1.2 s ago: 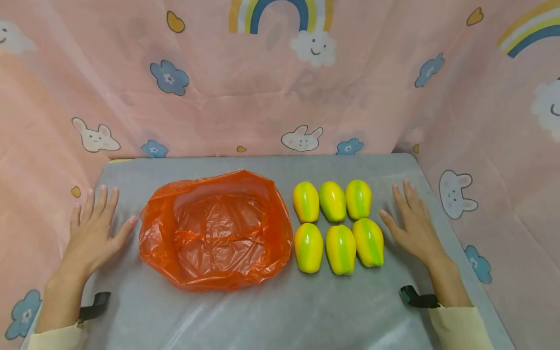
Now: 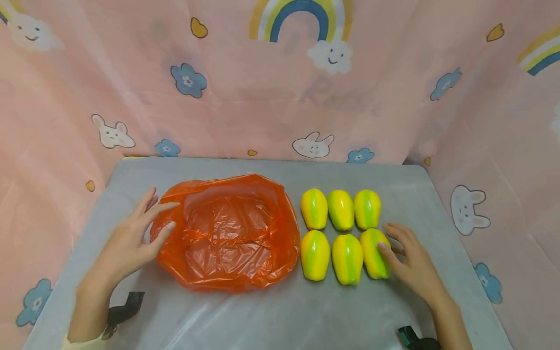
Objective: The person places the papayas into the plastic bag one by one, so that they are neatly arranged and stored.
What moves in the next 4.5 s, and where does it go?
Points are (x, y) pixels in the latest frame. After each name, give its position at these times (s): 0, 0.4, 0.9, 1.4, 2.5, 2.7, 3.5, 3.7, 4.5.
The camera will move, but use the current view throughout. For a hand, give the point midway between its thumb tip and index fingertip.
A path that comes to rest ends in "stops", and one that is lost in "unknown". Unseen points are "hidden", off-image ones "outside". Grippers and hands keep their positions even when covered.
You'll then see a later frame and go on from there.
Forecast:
yellow-green papaya: (375, 254) (375, 254) (376, 253) (379, 252) (364, 234) (356, 230) (323, 218) (314, 219) (284, 211)
right hand: (385, 235) (380, 243) (384, 242) (387, 242) (374, 226) (366, 223) (334, 213) (324, 212) (294, 204)

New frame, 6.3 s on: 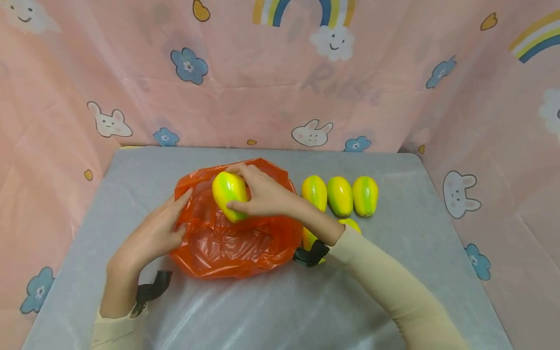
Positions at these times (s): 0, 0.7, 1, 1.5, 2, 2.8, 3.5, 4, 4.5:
yellow-green papaya: (230, 196) (214, 201) (211, 201) (208, 197) stops
right hand: (236, 188) (219, 193) (217, 192) (217, 190) (215, 189) (216, 187) (239, 191) (272, 193) (301, 199)

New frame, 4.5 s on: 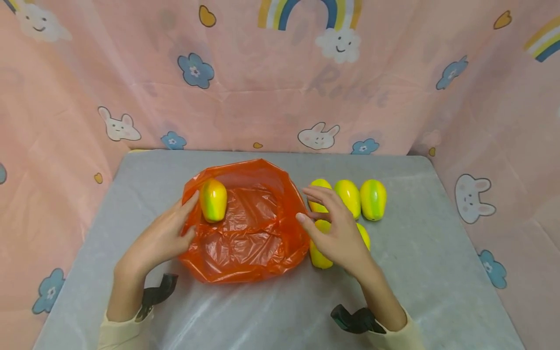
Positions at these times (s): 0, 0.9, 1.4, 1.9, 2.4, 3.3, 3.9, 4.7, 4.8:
yellow-green papaya: (361, 239) (361, 239) (361, 239) (361, 239) (352, 246) (355, 248) (350, 239) (340, 223) (338, 222)
right hand: (307, 204) (347, 215) (366, 225) (363, 233) (359, 233) (361, 235) (362, 228) (353, 217) (353, 217)

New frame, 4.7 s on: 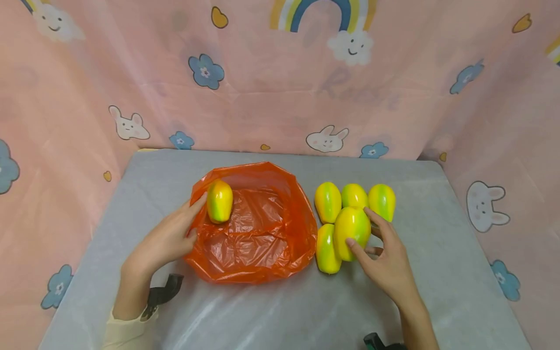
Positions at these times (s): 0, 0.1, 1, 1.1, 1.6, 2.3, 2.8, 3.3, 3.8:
yellow-green papaya: (352, 233) (350, 232) (338, 212) (335, 211) (314, 204) (285, 195) (262, 190) (241, 192) (238, 194)
right hand: (361, 223) (361, 222) (350, 203) (346, 205) (325, 196) (293, 186) (270, 182) (247, 182) (247, 182)

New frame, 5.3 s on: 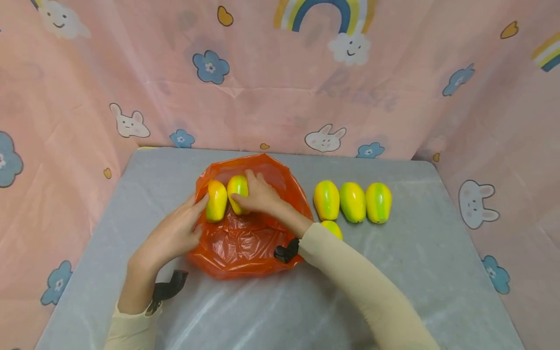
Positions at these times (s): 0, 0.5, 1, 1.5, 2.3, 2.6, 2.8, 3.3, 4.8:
yellow-green papaya: (332, 230) (332, 230) (332, 230) (332, 230) (332, 230) (332, 230) (332, 230) (332, 230) (329, 243)
right hand: (247, 183) (244, 186) (247, 190) (263, 192) (314, 209) (326, 214) (333, 217) (338, 225) (336, 231)

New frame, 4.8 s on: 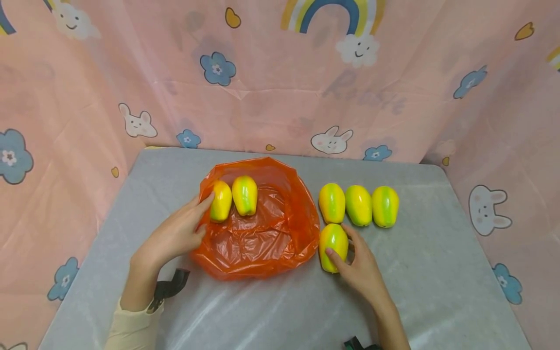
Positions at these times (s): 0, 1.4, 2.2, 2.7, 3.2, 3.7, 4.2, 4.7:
yellow-green papaya: (333, 248) (334, 237) (303, 213) (278, 195) (261, 187) (264, 187) stops
right hand: (341, 235) (347, 225) (324, 197) (292, 184) (268, 176) (270, 177) (270, 181) (272, 184)

